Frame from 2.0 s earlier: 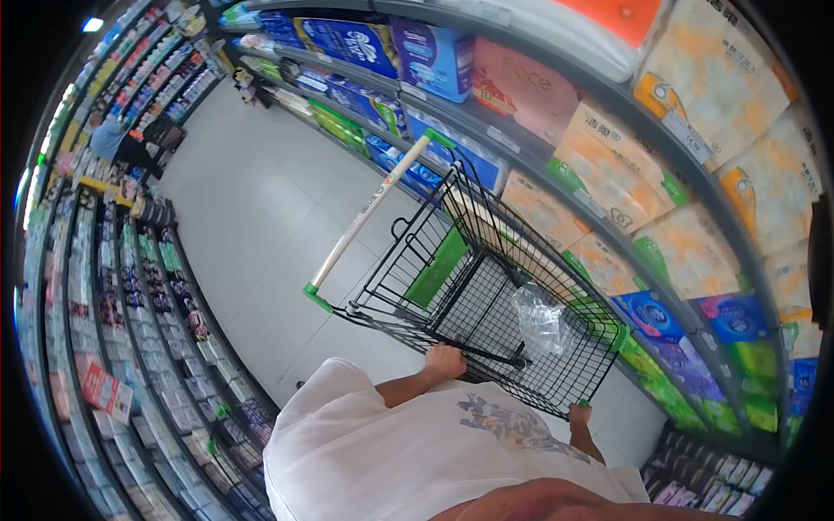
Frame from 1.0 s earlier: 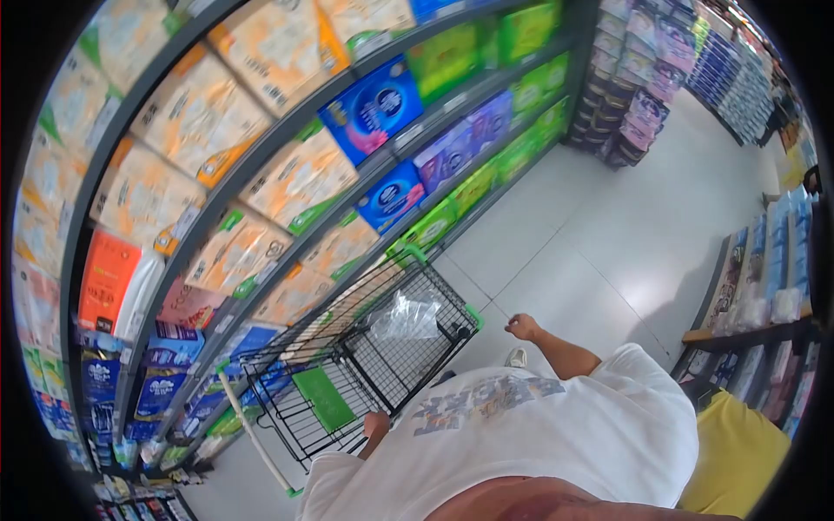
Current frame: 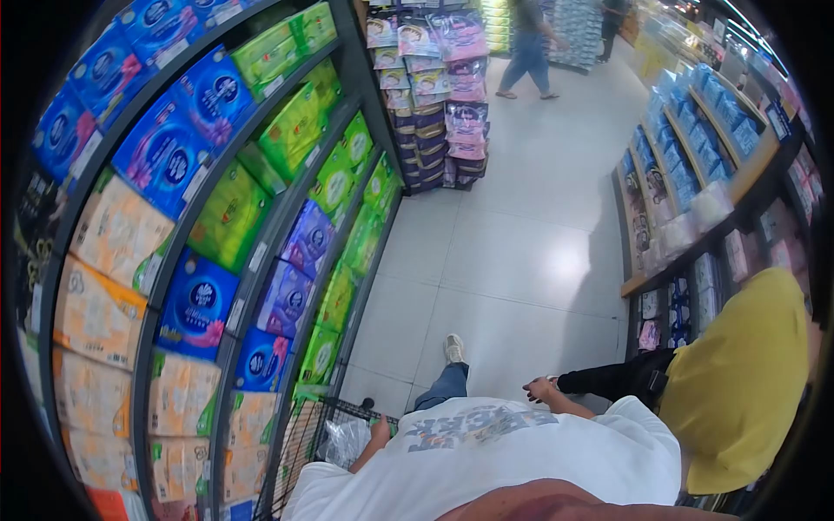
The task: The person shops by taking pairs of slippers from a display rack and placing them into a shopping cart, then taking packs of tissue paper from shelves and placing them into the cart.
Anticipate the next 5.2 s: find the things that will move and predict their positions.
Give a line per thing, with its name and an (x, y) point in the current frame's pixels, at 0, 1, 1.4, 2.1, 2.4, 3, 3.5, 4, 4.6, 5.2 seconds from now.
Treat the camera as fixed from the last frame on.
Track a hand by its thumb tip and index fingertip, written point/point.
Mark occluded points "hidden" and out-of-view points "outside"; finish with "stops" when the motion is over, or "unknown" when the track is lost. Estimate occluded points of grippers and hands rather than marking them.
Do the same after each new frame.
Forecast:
black wire shopping cart with green trim: (326, 449) (337, 362) (353, 327) (382, 249) (412, 237) (459, 240) (512, 218) (539, 191) (535, 166) (544, 135)
left hand: (381, 418)/(381, 428) (399, 280)/(396, 294) (423, 258)/(420, 271) (464, 192)/(462, 202) (460, 183)/(458, 193) (500, 178)/(498, 186) (527, 155)/(528, 166) (530, 138)/(530, 142) (540, 124)/(537, 129) (546, 101)/(547, 106)
right hand: (524, 387)/(527, 389) (535, 242)/(538, 248) (558, 204)/(560, 209) (576, 166)/(577, 173) (565, 131)/(567, 136) (566, 109)/(568, 113) (570, 103)/(572, 107) (537, 76)/(538, 80) (518, 69)/(519, 72) (535, 78)/(538, 80)

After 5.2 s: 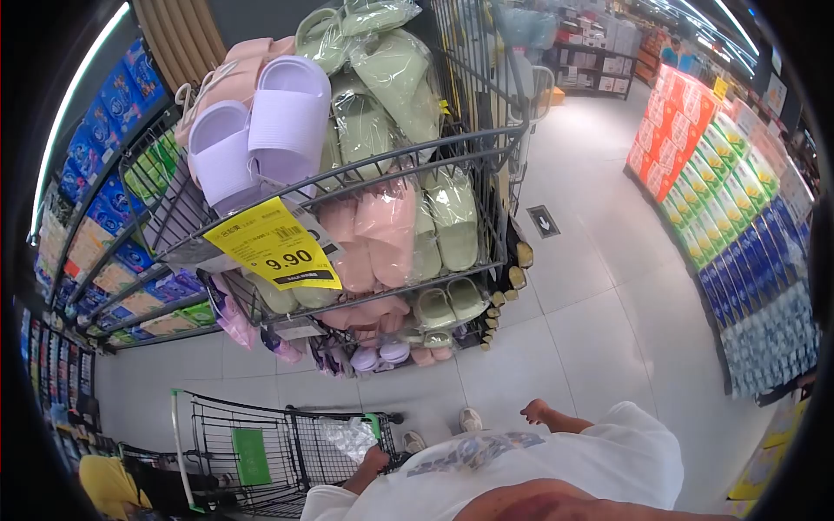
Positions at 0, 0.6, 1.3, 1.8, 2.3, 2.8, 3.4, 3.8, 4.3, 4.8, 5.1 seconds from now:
black wire shopping cart with green trim: (289, 452) (283, 446) (270, 445) stops
green slippers in plastic wrap: (297, 294) (297, 294) (291, 278) (293, 274) (308, 287) (357, 383) (356, 454) (332, 447) (308, 443) stops
left hand: (387, 458)/(386, 459) (378, 451)/(377, 447) (268, 291)/(248, 280) (268, 288)/(254, 277) (260, 311)/(253, 294) (305, 444)/(295, 429) (321, 487)/(322, 482) (299, 478)/(296, 480) (344, 477)/(346, 473) (295, 379)/(296, 371) (324, 291)/(317, 275)
right hand: (521, 413)/(524, 418) (454, 396)/(459, 389) (332, 305)/(336, 286) (300, 312)/(314, 305) (315, 295)/(320, 278) (367, 421)/(364, 401) (325, 453)/(332, 448) (298, 446)/(303, 434) (344, 461)/(344, 457) (353, 367)/(352, 362) (403, 269)/(421, 252)

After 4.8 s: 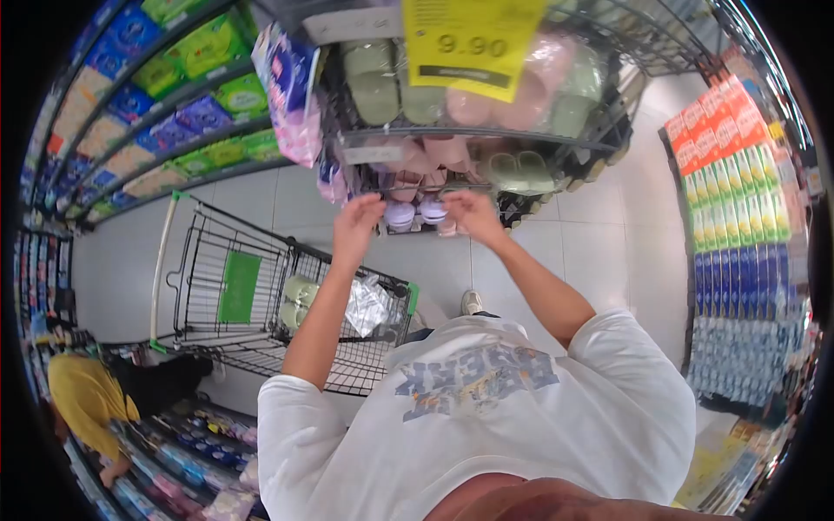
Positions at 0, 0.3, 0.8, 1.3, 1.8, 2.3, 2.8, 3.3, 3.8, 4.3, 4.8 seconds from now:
pink slippers in plastic wrap: hidden (506, 78) (488, 79) (487, 81) (497, 177) (433, 262) (382, 317) (361, 320) (355, 316) stops
green slippers in plastic wrap: (573, 94) (573, 94) (573, 94) (573, 94) (573, 94) (573, 94) (573, 94) (573, 94) (573, 94) (573, 94) (552, 84)
left hand: (378, 209)/(378, 199) (461, 105)/(455, 86) (470, 90)/(457, 72) (468, 85)/(459, 74) (474, 215)/(467, 182) (393, 310)/(387, 288) (358, 361)/(355, 358) (338, 361)/(323, 362) (376, 293)/(371, 286) (565, 141)/(570, 125) (541, 112)/(523, 106)
right hand: (448, 206)/(445, 200) (557, 113)/(573, 106) (535, 107)/(544, 110) (563, 88)/(557, 95) (552, 209)/(549, 201) (451, 296)/(461, 291) (373, 321)/(374, 306) (363, 322)/(362, 306) (406, 287)/(406, 278) (603, 137)/(602, 132) (578, 112)/(583, 117)

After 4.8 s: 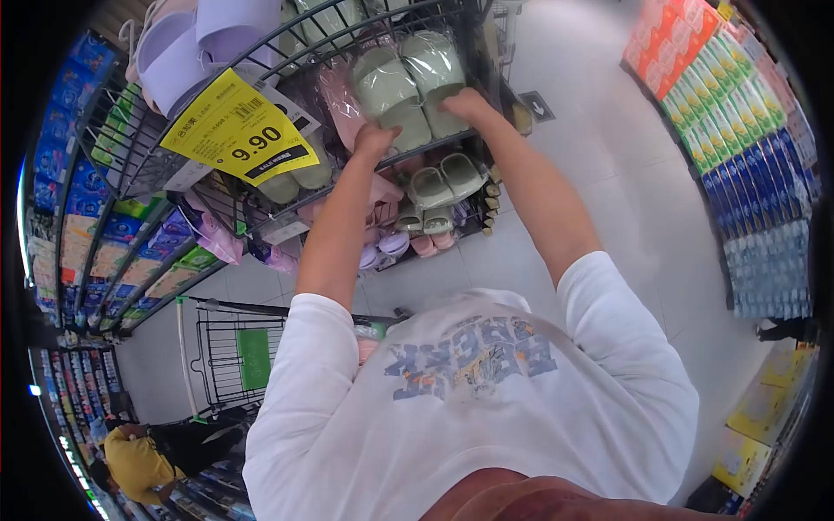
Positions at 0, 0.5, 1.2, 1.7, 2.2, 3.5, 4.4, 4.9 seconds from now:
black wire shopping cart with green trim: (261, 358) (261, 358) (261, 358) (261, 358) (261, 358) (241, 375) (223, 380) (203, 375)
green slippers in plastic wrap: (412, 89) (404, 88) (425, 199) (347, 345) (350, 382) (316, 306) stops
left hand: (401, 128)/(389, 128) (360, 98)/(346, 107) (378, 253)/(367, 233) (344, 381)/(345, 373) (351, 405)/(357, 405) (368, 382)/(371, 378) (338, 365)/(332, 364) (296, 395)/(291, 398)
right hand: (435, 107)/(454, 106) (434, 96)/(448, 92) (474, 244)/(468, 221) (366, 339)/(362, 323) (344, 363)/(347, 349) (437, 304)/(446, 309) (426, 304)/(429, 306) (397, 313)/(399, 310)

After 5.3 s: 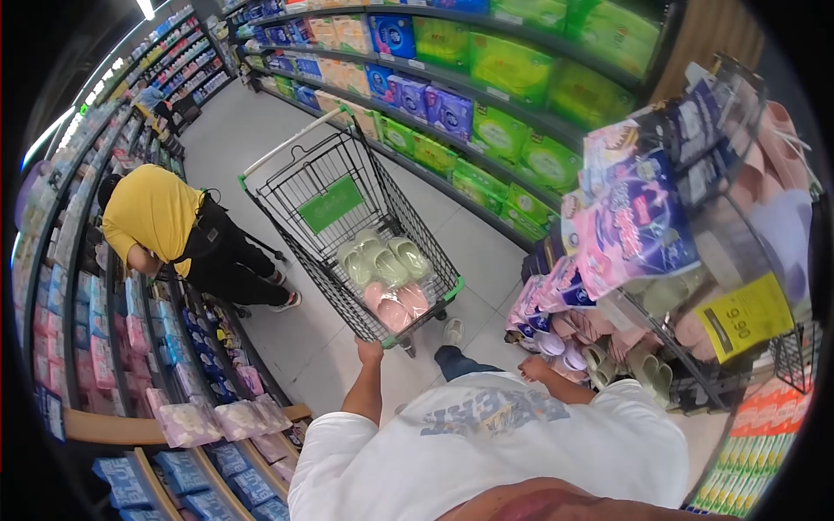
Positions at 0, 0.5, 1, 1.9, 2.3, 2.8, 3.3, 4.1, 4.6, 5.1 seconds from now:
black wire shopping cart with green trim: (358, 234) (347, 200) (345, 170) (343, 135) stops
yellow-green ten-pack of tissues: (512, 69) (512, 69) (512, 69) (512, 69) (512, 69) (512, 69) (508, 74) (498, 87) (426, 86) (360, 130)
left hand: (377, 336)/(361, 335) (350, 296)/(337, 294) (346, 251)/(337, 253) (338, 193)/(332, 195) (340, 188)/(334, 192) (382, 115)/(377, 105) (478, 58)/(481, 54) (456, 55)/(459, 54) (365, 55)/(368, 54) (319, 118)/(323, 123)
right hand: (517, 368)/(519, 370) (472, 265)/(474, 268) (497, 289)/(497, 289) (417, 165)/(420, 168) (444, 175)/(447, 179) (492, 113)/(491, 112) (538, 77)/(548, 76) (530, 83)/(536, 82) (469, 77)/(474, 73) (370, 84)/(376, 85)

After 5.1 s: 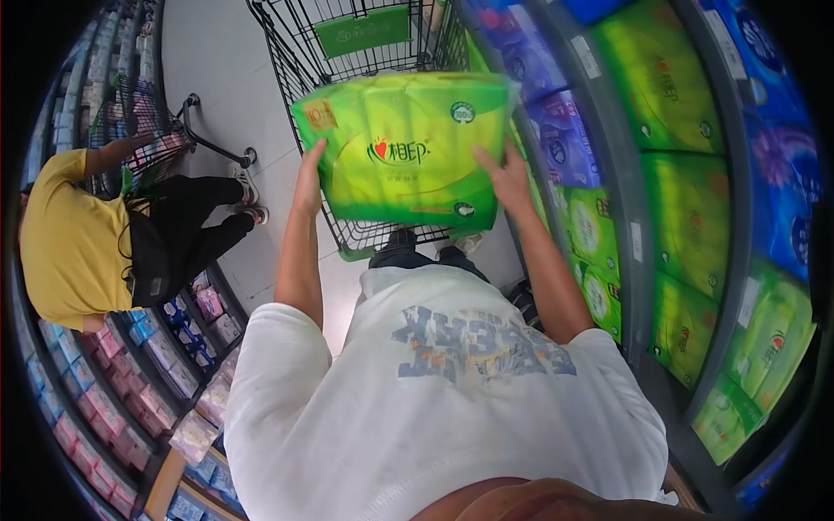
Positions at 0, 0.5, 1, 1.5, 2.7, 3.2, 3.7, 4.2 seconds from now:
black wire shopping cart with green trim: (384, 98) (384, 98) (384, 98) (396, 83) (696, 363) stops
yellow-green ten-pack of tissues: (407, 150) (399, 151) (380, 88) (401, 91) stops
light green six-pack of tissues: (760, 346) (760, 346) (760, 346) (760, 346) (776, 348) (776, 400) (735, 316) (463, 161)
left hand: (321, 144)/(332, 139) (340, 142)/(342, 146) (347, 111)/(333, 108) (398, 227)/(393, 227) (779, 328)/(790, 309) (779, 376)/(799, 364) (761, 343)/(791, 299) (467, 106)/(450, 81)
right hand: (480, 149)/(489, 130) (432, 129)/(453, 121) (411, 104)/(429, 83) (447, 210)/(450, 207) (748, 393)/(751, 402) (732, 441)/(737, 445) (710, 384)/(724, 353) (509, 212)/(491, 200)

